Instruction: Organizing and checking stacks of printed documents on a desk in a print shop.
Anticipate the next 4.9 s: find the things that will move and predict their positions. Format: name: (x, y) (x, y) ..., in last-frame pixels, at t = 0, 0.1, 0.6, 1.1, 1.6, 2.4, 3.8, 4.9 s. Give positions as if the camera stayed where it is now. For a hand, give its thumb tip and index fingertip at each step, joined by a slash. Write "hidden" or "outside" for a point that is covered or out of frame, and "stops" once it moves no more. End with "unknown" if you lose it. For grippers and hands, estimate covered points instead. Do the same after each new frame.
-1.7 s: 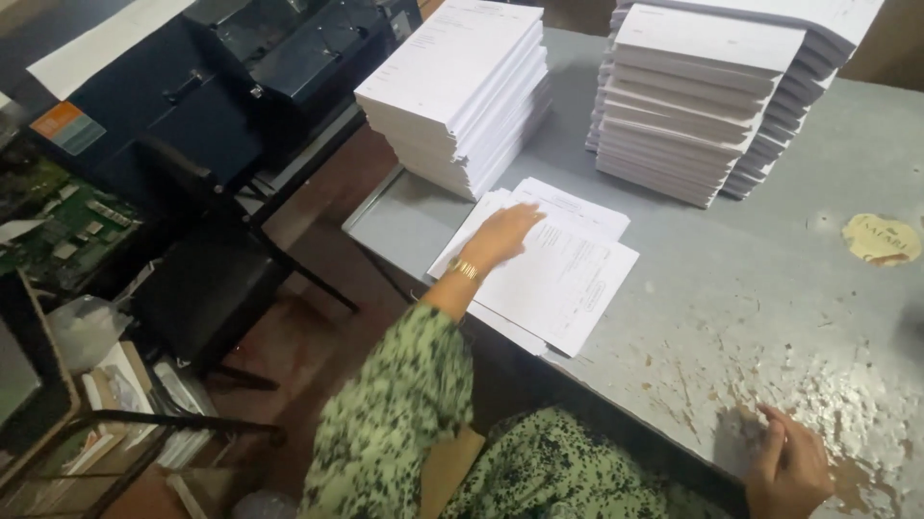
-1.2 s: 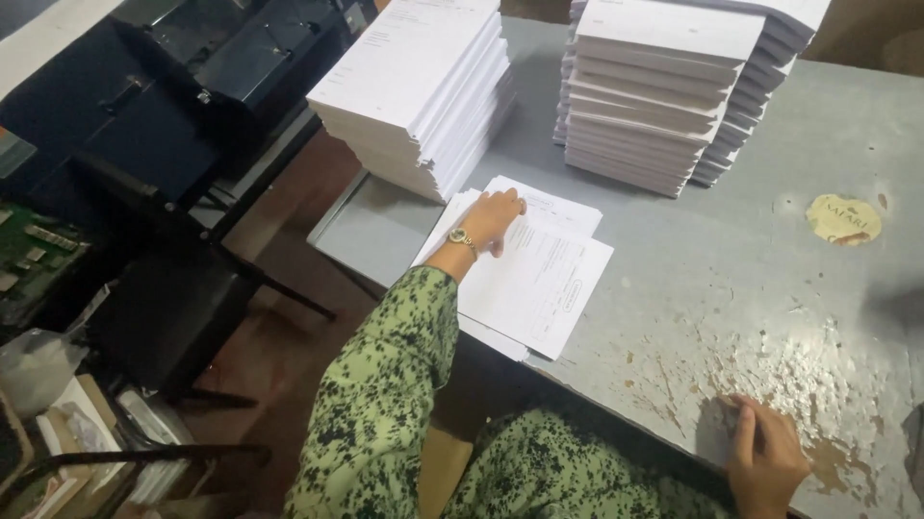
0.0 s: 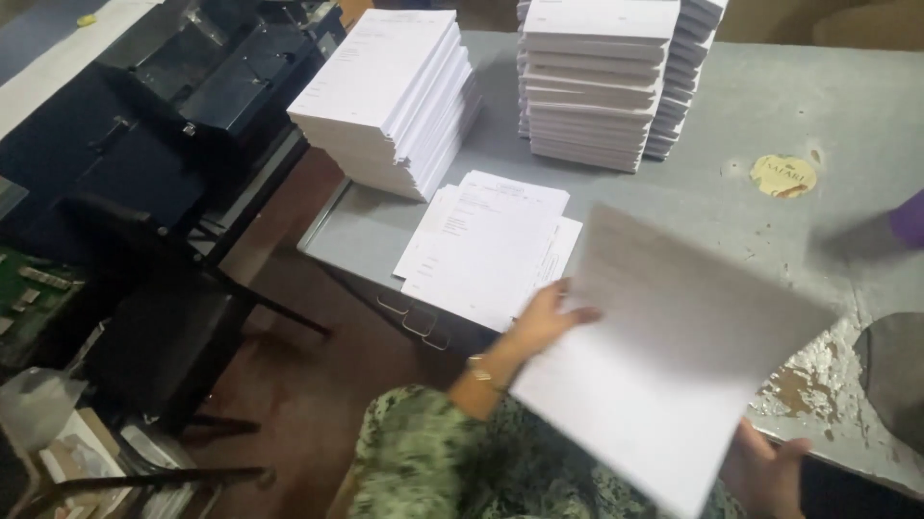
bundle of printed white forms: (667, 353) (693, 341) (685, 338) (679, 336) (675, 340) (683, 344) (681, 355) (682, 359)
left hand: (600, 313)/(592, 290) (630, 315)/(609, 290) (527, 299)/(504, 279) (497, 299)/(492, 280) (573, 336)/(592, 314) (513, 317)/(529, 293) (653, 339)/(651, 331) (683, 442)/(682, 441)
right hand: (761, 444)/(689, 399) (789, 419)/(711, 390) (722, 411)/(721, 390) (714, 413)/(726, 388) (714, 415)/(732, 381) (717, 414)/(732, 384) (705, 417)/(726, 387) (734, 412)/(727, 395)

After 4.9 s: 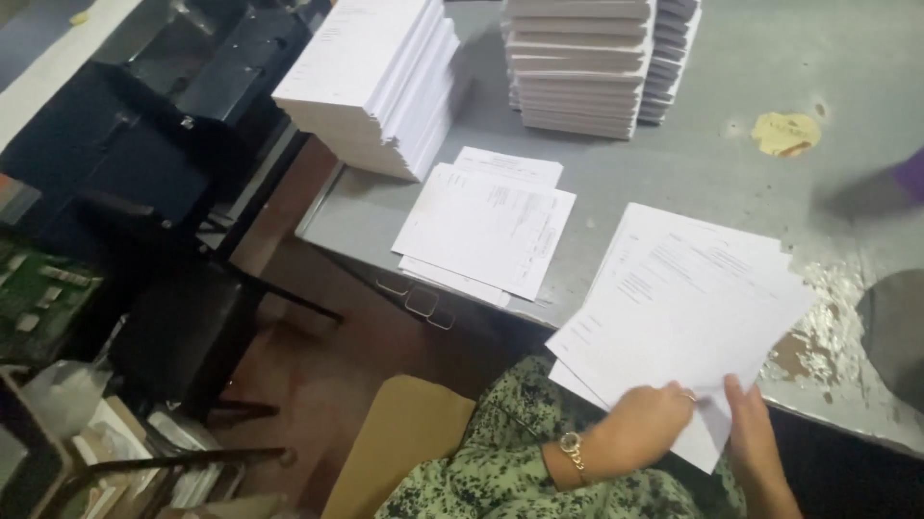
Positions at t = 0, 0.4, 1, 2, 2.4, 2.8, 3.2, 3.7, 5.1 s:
bundle of printed white forms: (676, 326) (677, 328) (677, 327) (670, 333) (679, 348) (697, 338) (716, 408) (736, 281) (686, 299)
left hand: (673, 407)/(673, 406) (490, 287)/(500, 255) (459, 253)/(464, 229) (662, 332)/(656, 318) (568, 352)/(570, 350) (652, 400)/(647, 394) (525, 343)/(585, 357) (594, 294)/(589, 281) (596, 267)/(586, 250)
right hand: (726, 376)/(720, 359) (713, 387)/(726, 365) (712, 381)/(725, 358) (699, 394)/(712, 372) (764, 393)/(742, 378) (788, 432)/(752, 383) (792, 471)/(811, 445) (817, 368)/(836, 360) (771, 316)/(791, 311)

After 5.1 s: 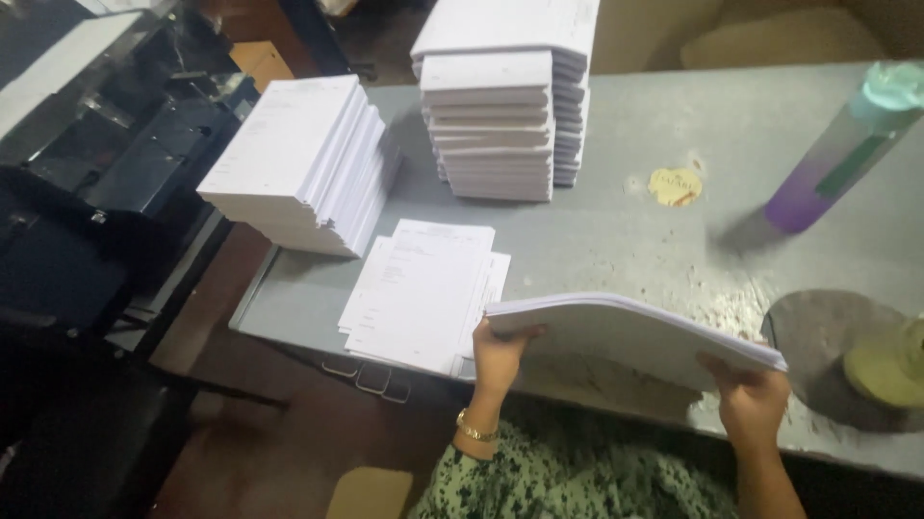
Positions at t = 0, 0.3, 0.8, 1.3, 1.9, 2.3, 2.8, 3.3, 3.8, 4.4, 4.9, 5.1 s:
bundle of printed white forms: (628, 346) (627, 340) (626, 338) (626, 350) (628, 319) (628, 330) (629, 334) (634, 329) (645, 357) (612, 410) (621, 409) (623, 408)
left hand: (543, 326)/(531, 310) (538, 330)/(506, 298) (541, 330)/(521, 310) (537, 332)/(515, 306) (524, 326)/(514, 308) (517, 324)/(515, 306) (516, 341)/(511, 313) (516, 341)/(516, 323) (534, 356)/(572, 355) (546, 428)/(543, 408) (548, 413)/(543, 385) (558, 422)/(548, 389)
right hand: (702, 352)/(717, 344) (698, 360)/(728, 331) (630, 356)/(657, 297) (664, 356)/(720, 297) (690, 352)/(729, 326) (693, 358)/(711, 341) (682, 369)/(700, 350) (687, 380)/(699, 360) (668, 421)/(668, 404) (705, 430)/(673, 426) (680, 449)/(671, 431) (677, 455)/(670, 440)

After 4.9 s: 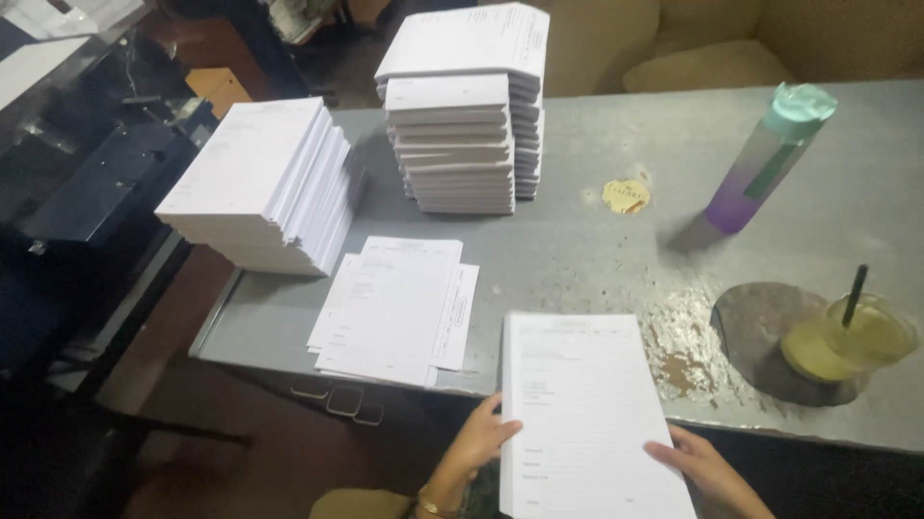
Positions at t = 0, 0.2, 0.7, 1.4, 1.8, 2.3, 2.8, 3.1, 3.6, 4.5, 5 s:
bundle of printed white forms: (589, 415) (591, 414) (587, 418) (570, 425) (587, 384) (608, 344) (607, 345) (601, 348) (608, 341) (588, 398) (601, 422)
left hand: (520, 426)/(513, 399) (530, 434)/(519, 402) (522, 419)/(515, 398) (493, 437)/(481, 416) (503, 396)/(492, 362) (508, 346)/(492, 319) (502, 337)/(491, 316) (501, 339)/(488, 317) (506, 339)/(505, 322) (489, 432)/(515, 432) (541, 435)/(539, 448)
right hand: (647, 449)/(637, 432) (644, 455)/(637, 441) (644, 450)/(640, 436) (653, 463)/(654, 454) (663, 420)/(663, 401) (668, 367)/(683, 357) (663, 361)/(683, 350) (662, 364)/(683, 352) (661, 384)/(672, 377) (622, 456)/(637, 430) (637, 458)/(657, 450)

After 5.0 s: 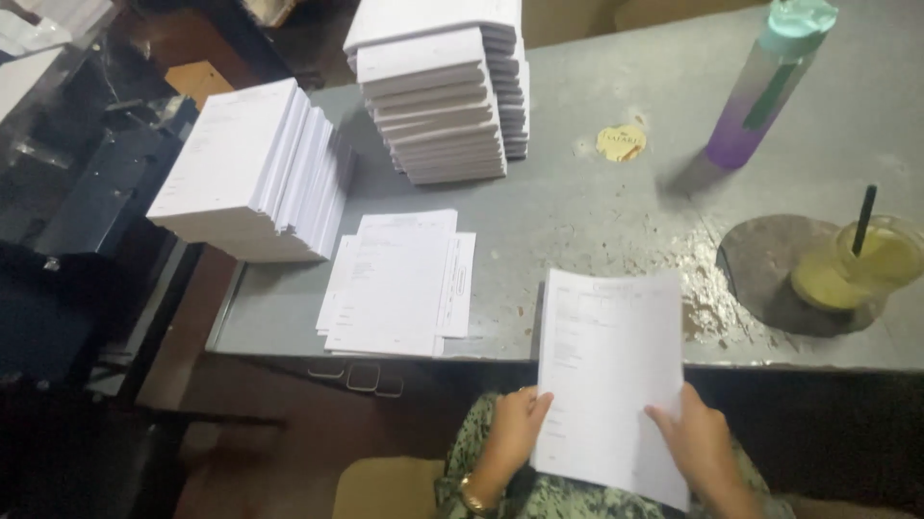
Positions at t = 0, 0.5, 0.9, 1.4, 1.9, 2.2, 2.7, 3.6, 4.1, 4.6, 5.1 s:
bundle of printed white forms: (611, 379) (602, 378) (605, 378) (605, 356) (592, 394) (610, 292) (605, 281) (607, 303) (613, 299) (600, 304) (581, 309)
left hand: (550, 397)/(549, 410) (551, 404)/(545, 402) (548, 403)/(534, 395) (525, 379)/(524, 366) (510, 392)/(499, 361) (524, 326)/(510, 293) (517, 297)/(506, 285) (516, 308)/(491, 290) (507, 311)/(488, 290) (493, 318)/(498, 305) (540, 374)/(535, 371)
right hand: (649, 411)/(669, 401) (653, 416)/(660, 395) (658, 415)/(658, 399) (624, 417)/(624, 401) (687, 397)/(661, 402) (665, 343)/(671, 324) (661, 303)/(680, 296) (668, 326)/(691, 309) (668, 315)/(691, 299) (657, 328)/(671, 306) (657, 331)/(665, 320)

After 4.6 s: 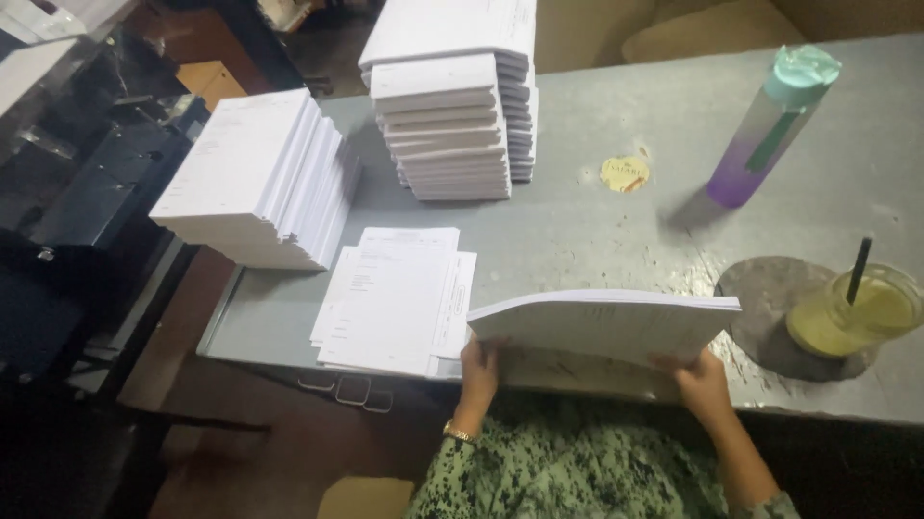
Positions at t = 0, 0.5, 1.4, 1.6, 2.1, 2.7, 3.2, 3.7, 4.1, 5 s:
bundle of printed white forms: (599, 329) (580, 332) (613, 393) (610, 390) (602, 393) (601, 405) (601, 398) (599, 317) (592, 319) (592, 307)
left hand: (492, 336)/(497, 324) (535, 395)/(531, 392) (541, 413)/(550, 420) (546, 415)/(548, 429) (537, 418)/(526, 414) (536, 432)/(531, 418) (540, 427)/(526, 408) (545, 342)/(509, 318) (583, 306)/(568, 277) (596, 306)/(601, 301)
right hand: (654, 356)/(669, 335) (655, 358)/(662, 349) (665, 418)/(681, 410) (662, 415)/(673, 408) (660, 415)/(666, 410) (655, 438)/(657, 426) (655, 427)/(657, 416) (632, 348)/(647, 341) (633, 345)/(647, 344) (652, 309)/(626, 308)

